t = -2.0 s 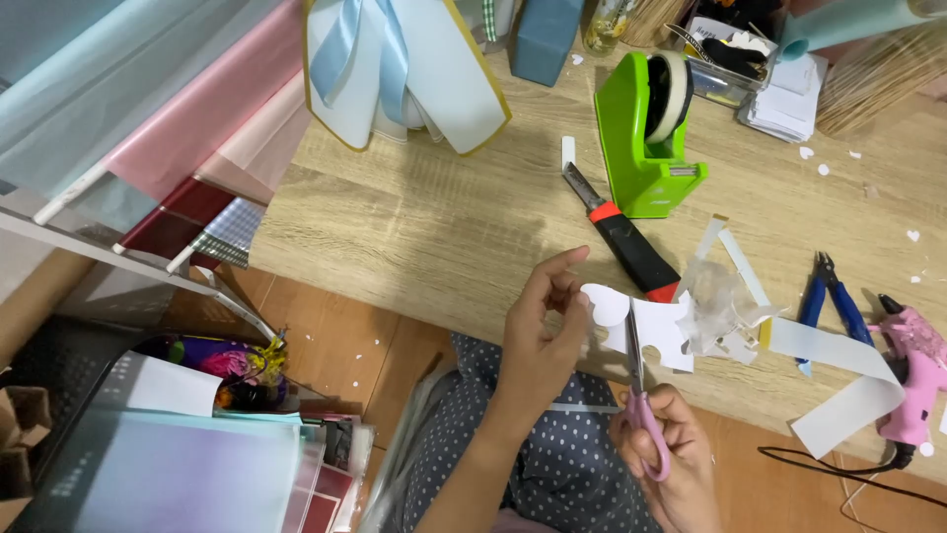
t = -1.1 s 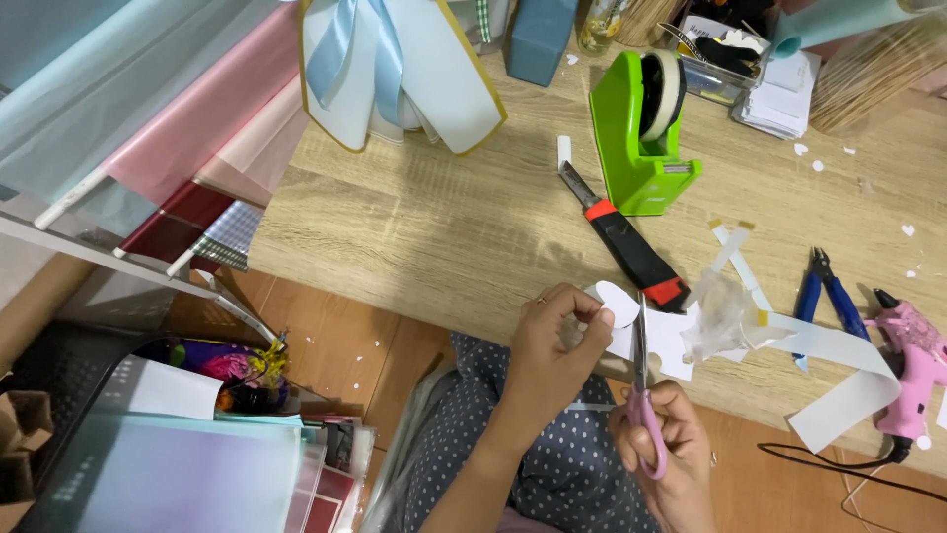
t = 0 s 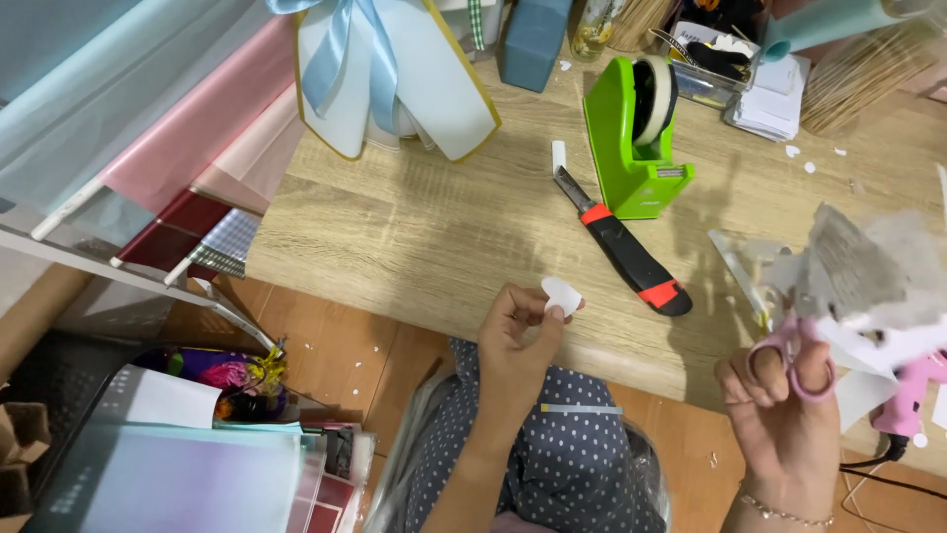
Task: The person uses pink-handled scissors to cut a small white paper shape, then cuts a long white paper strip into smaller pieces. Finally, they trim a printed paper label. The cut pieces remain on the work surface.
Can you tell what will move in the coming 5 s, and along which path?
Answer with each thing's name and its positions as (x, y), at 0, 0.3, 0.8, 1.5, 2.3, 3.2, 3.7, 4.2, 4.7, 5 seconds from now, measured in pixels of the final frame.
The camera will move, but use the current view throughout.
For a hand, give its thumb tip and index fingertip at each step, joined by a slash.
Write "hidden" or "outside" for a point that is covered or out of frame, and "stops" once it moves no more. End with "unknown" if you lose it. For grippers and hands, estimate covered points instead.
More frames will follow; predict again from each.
pink-handled scissors: (792, 329) (741, 348) (644, 394) (638, 408) (638, 406) (643, 405) stops
small white paper heart: (561, 295) (564, 302) (616, 327) (630, 339) (626, 338) (628, 336) (625, 336) (626, 335) (624, 335) (618, 333)
white paper sheet with heart cutouts: (858, 333) (742, 285) stops
crumpled printed paper label: (870, 269) (761, 318) stops
left hand: (562, 308)/(551, 318) (564, 311)/(545, 327) (609, 340)/(600, 345) (620, 348)/(605, 356) (617, 344)/(608, 354) (638, 351)/(624, 366) (633, 352)/(625, 363) (630, 352)/(622, 365) (628, 346)/(624, 358) (618, 342)/(617, 352)
right hand: (825, 346)/(795, 341) (787, 374)/(711, 325) (648, 455)/(601, 409) (625, 458)/(619, 405) (622, 454)/(614, 405) (627, 444)/(623, 411) (634, 452)/(626, 417) stops

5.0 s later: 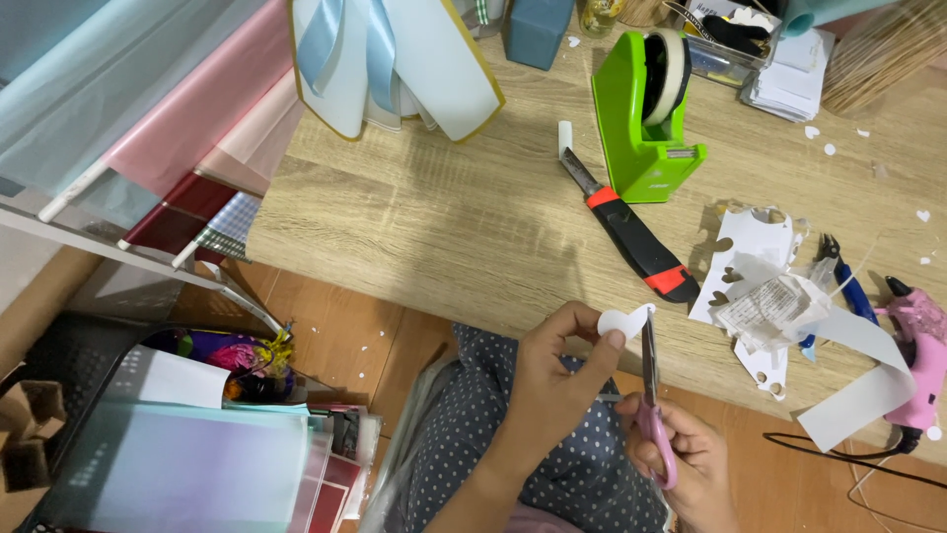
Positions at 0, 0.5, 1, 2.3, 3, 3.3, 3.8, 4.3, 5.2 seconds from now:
pink-handled scissors: (650, 398) (644, 405) (647, 413) (677, 417) (671, 401) (665, 396) (658, 401) (651, 408) (645, 412)
small white paper heart: (621, 323) (609, 314) (617, 319) (618, 318) (641, 354) (637, 352) (633, 348) stops
left hand: (621, 332)/(620, 342) (598, 317)/(593, 336) (609, 326)/(598, 346) (606, 324)/(613, 333) (634, 357)/(620, 374) (628, 356)/(617, 366) (623, 347)/(619, 354) (620, 340)/(615, 354) (619, 336)/(611, 352)
right hand: (638, 441)/(626, 404) (626, 443)/(620, 408) (652, 471)/(612, 438) (716, 480)/(643, 448) (678, 463)/(638, 418) (674, 458)/(632, 416) (669, 460)/(633, 419) (655, 464)/(626, 421) (639, 461)/(619, 431)

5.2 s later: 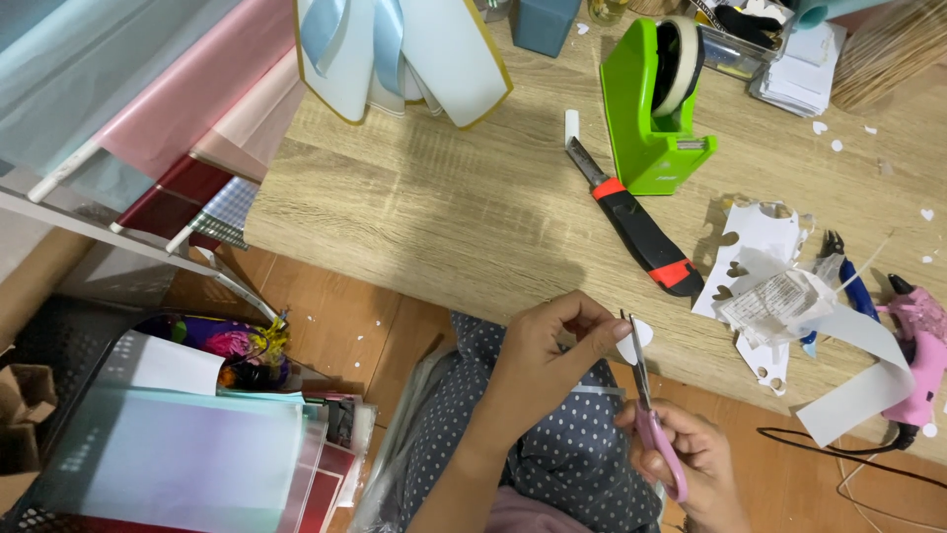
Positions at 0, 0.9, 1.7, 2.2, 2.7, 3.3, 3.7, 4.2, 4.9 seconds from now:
pink-handled scissors: (647, 404) (664, 388) (662, 385) (657, 387) (654, 388) (648, 391) (644, 394) (637, 398) (633, 395)
small white paper heart: (633, 339) (658, 343) (654, 339) (648, 339) (638, 337) (630, 337) (621, 335) (615, 331) (610, 323)
left hand: (626, 327)/(617, 343) (659, 353)/(632, 382) (653, 355)/(637, 372) (639, 350)/(629, 358) (628, 343)/(621, 349) (617, 332)/(612, 344) (610, 327)/(606, 339) (606, 322)/(602, 334) (606, 312)/(606, 322)
right hand: (639, 452)/(620, 422) (673, 452)/(634, 404) (665, 444)/(628, 403) (657, 443)/(626, 401) (647, 442)/(624, 399) (639, 441)/(625, 399) (632, 441)/(618, 408) (621, 439)/(612, 414) (618, 440)/(610, 413)

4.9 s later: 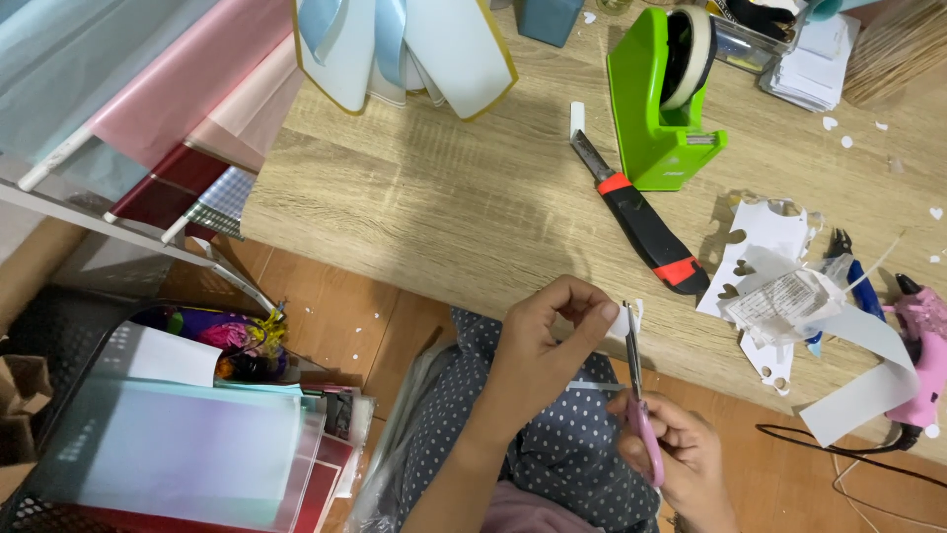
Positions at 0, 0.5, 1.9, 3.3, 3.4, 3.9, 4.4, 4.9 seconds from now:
small white paper heart: (617, 321) (616, 314) (623, 303) (638, 334) (639, 334) (635, 333) (633, 329) (635, 311)
left hand: (613, 310)/(613, 320) (624, 318)/(613, 332) (621, 311)/(609, 328) (633, 340)/(631, 347) (631, 338)/(630, 345) (632, 329)/(626, 340) (630, 321)/(624, 336) (625, 319)/(621, 324)
right hand: (620, 437)/(613, 410) (621, 437)/(614, 403) (619, 437)/(620, 402) (646, 439)/(626, 402) (644, 440)/(624, 403) (635, 438)/(622, 404) (632, 436)/(621, 404) (631, 428)/(623, 400)

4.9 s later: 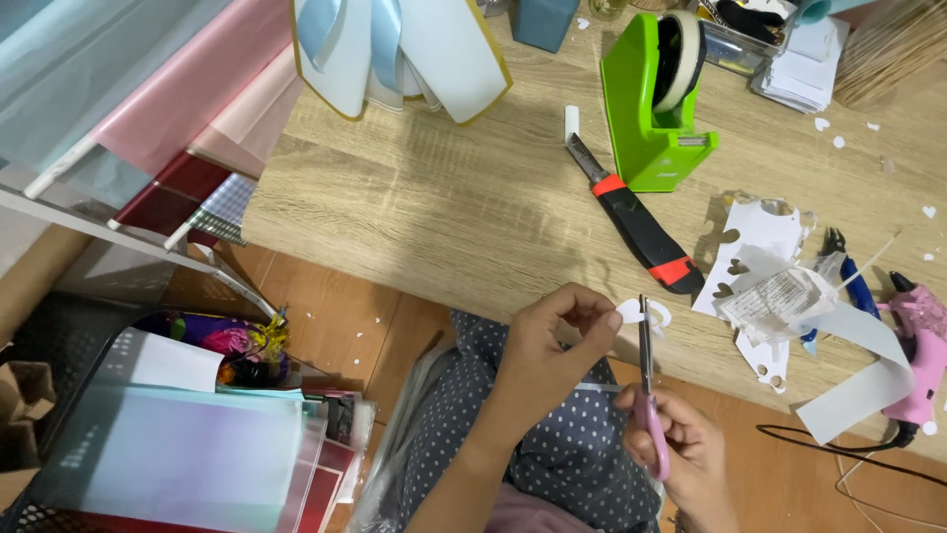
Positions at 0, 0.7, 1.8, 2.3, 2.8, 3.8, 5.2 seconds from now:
small white paper heart: (629, 311) (642, 340) (656, 336) (658, 338) (653, 343) (650, 338) (636, 345)
left hand: (619, 318)/(615, 324) (628, 347)/(623, 355) (648, 332)/(639, 343) (654, 345)/(644, 355) (647, 351)/(635, 358) (651, 354)/(641, 355) (627, 343)/(624, 350)
right hand: (628, 428)/(620, 401) (653, 441)/(626, 396) (650, 436)/(618, 393) (668, 436)/(620, 390) (649, 439)/(619, 395) (643, 439)/(627, 398) (635, 441)/(618, 406)

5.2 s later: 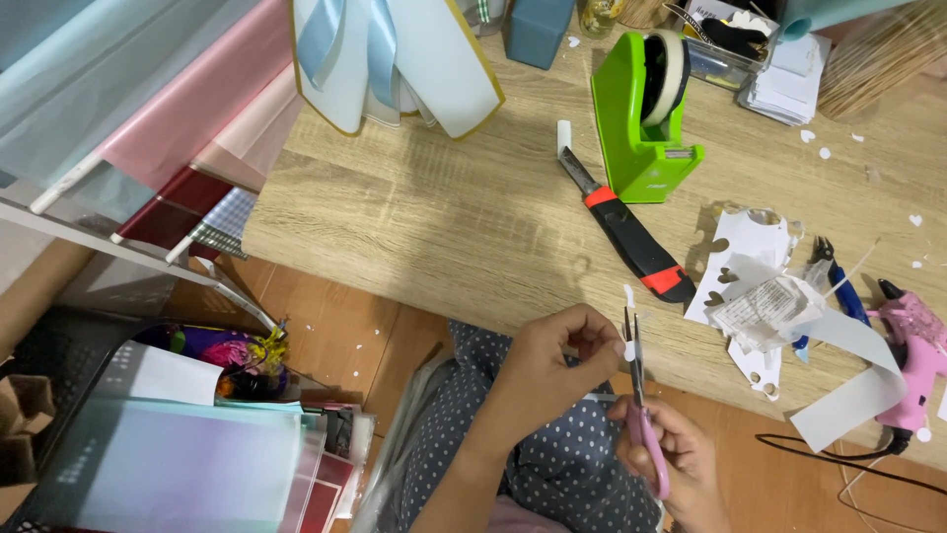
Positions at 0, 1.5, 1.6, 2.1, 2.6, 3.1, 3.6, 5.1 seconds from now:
small white paper heart: (627, 351) (625, 339) (622, 340) (623, 345) (623, 345) (615, 346) (622, 336) (617, 333)

